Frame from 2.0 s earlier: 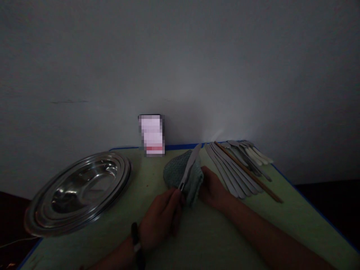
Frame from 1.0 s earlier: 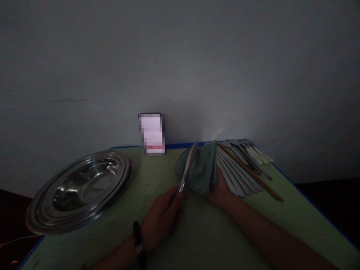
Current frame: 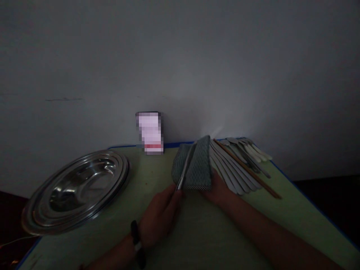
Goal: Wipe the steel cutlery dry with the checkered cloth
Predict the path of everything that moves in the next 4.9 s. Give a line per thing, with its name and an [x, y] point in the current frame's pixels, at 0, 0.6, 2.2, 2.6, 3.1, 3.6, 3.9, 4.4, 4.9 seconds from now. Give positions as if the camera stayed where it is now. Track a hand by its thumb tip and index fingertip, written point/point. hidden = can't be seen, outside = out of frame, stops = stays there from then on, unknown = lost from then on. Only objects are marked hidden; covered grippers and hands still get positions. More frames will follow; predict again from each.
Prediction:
steel table knife: [184, 173] [186, 188] [184, 188] [182, 191] [180, 185] [185, 183] [186, 184] [188, 189] [190, 190]
gray-green checkered cloth: [193, 166] [196, 168] [192, 165] [191, 166] [189, 162] [189, 171] [193, 170] [200, 169] [203, 170]
left hand: [183, 190]/[184, 202] [190, 200]/[189, 212] [186, 198]/[184, 210] [187, 199]/[186, 209] [183, 191]/[184, 203] [187, 195]/[187, 206] [189, 198]/[188, 209] [190, 204]/[188, 215] [192, 214]/[193, 220]
right hand: [197, 160]/[192, 162] [204, 155]/[195, 160] [195, 156]/[189, 164] [198, 157]/[192, 158] [197, 156]/[195, 157] [199, 155]/[191, 155] [201, 155]/[196, 157] [205, 154]/[200, 160] [205, 155]/[204, 161]

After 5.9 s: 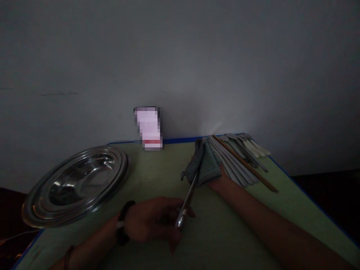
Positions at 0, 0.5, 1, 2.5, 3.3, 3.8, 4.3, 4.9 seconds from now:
steel table knife: [192, 186] [192, 185] [190, 185] [189, 164] [189, 160] [190, 189] [184, 184] [178, 187]
gray-green checkered cloth: [202, 164] [200, 164] [198, 163] [189, 162] [187, 163] [196, 162] [195, 160] [191, 163]
left hand: [187, 243]/[193, 221] [191, 223]/[184, 232] [190, 214]/[184, 225] [187, 191]/[183, 203] [185, 184]/[174, 210] [183, 229]/[161, 232] [185, 203]/[186, 210] [190, 195]/[181, 201]

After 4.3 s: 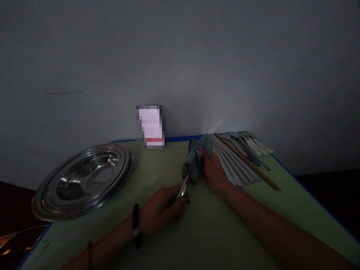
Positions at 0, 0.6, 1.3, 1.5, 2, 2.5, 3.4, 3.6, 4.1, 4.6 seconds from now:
steel table knife: [186, 181] [180, 184] [189, 166] [189, 167] [185, 165] [178, 183] [173, 185] [184, 167] [172, 189] [186, 167]
gray-green checkered cloth: [197, 157] [193, 161] [193, 162] [192, 163] [189, 159] [190, 162] [190, 163] [186, 163] [190, 164] [189, 163]
left hand: [187, 199]/[188, 207] [192, 192]/[184, 198] [184, 186]/[179, 198] [184, 187]/[179, 197] [182, 182]/[179, 193] [182, 186]/[179, 195] [184, 188]/[176, 201] [182, 182]/[169, 200] [183, 184]/[177, 198] [184, 185]/[174, 201]
right hand: [199, 147]/[195, 151] [195, 149]/[192, 148] [197, 161]/[191, 153] [198, 164]/[196, 156] [198, 151]/[193, 152] [194, 149]/[189, 154] [196, 153]/[190, 164] [187, 158]/[185, 162] [196, 156]/[194, 153] [192, 155]/[192, 152]

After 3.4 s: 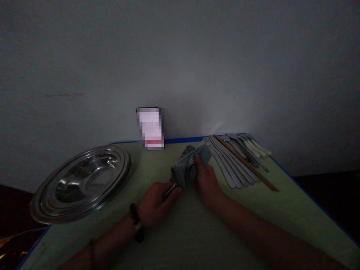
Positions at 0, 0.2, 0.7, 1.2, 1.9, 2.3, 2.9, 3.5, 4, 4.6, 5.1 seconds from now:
steel table knife: [173, 187] [183, 169] [172, 191] [185, 169] [187, 169] [187, 169] [187, 169] [186, 169] [189, 178] [191, 171] [189, 178]
gray-green checkered cloth: [189, 165] [185, 165] [190, 166] [188, 165] [187, 167] [187, 167] [187, 166] [185, 167] [203, 152] [186, 173] [201, 155]
right hand: [195, 155]/[189, 166] [186, 160]/[184, 164] [195, 158]/[193, 155] [191, 157]/[191, 154] [199, 149]/[191, 151] [201, 148]/[192, 151] [183, 166]/[187, 156] [197, 151]/[189, 153] [219, 135]/[211, 138] [200, 156]/[189, 166] [218, 136]/[204, 146]

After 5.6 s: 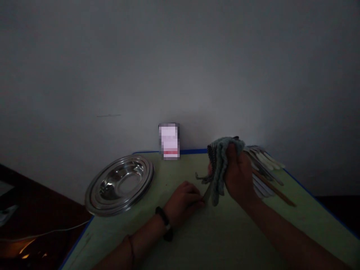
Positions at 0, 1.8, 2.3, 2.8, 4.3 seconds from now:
steel table knife: [209, 189] [216, 163] [211, 174] [203, 174] [207, 171]
gray-green checkered cloth: [222, 163] [209, 179] [210, 180] [207, 171] [205, 173]
left hand: [204, 202]/[205, 206] [194, 201]/[200, 197] [200, 200]/[197, 201] [197, 189]/[197, 196] [203, 195]/[196, 210]
right hand: [229, 144]/[217, 157] [214, 164]/[208, 176] [219, 162]/[212, 170] [203, 175]/[205, 165] [206, 168]/[204, 165]

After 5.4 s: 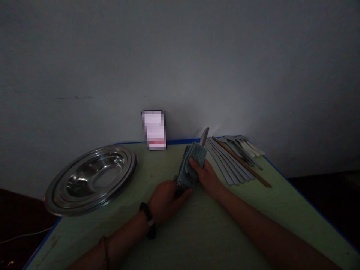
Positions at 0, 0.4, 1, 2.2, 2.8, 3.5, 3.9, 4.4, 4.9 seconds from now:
steel table knife: [193, 160] [193, 161] [188, 185] [188, 182] [187, 188] [190, 182] [189, 185] [188, 188] [189, 183]
left hand: [192, 190]/[183, 199] [192, 191]/[183, 198] [192, 192]/[182, 201] [184, 193]/[185, 192] [184, 201]/[189, 192] [190, 197]/[188, 197] [185, 202]/[195, 195] [191, 195]/[195, 189] [190, 190]/[197, 197]
right hand: [190, 159]/[188, 158] [197, 153]/[189, 156] [200, 150]/[195, 154] stops

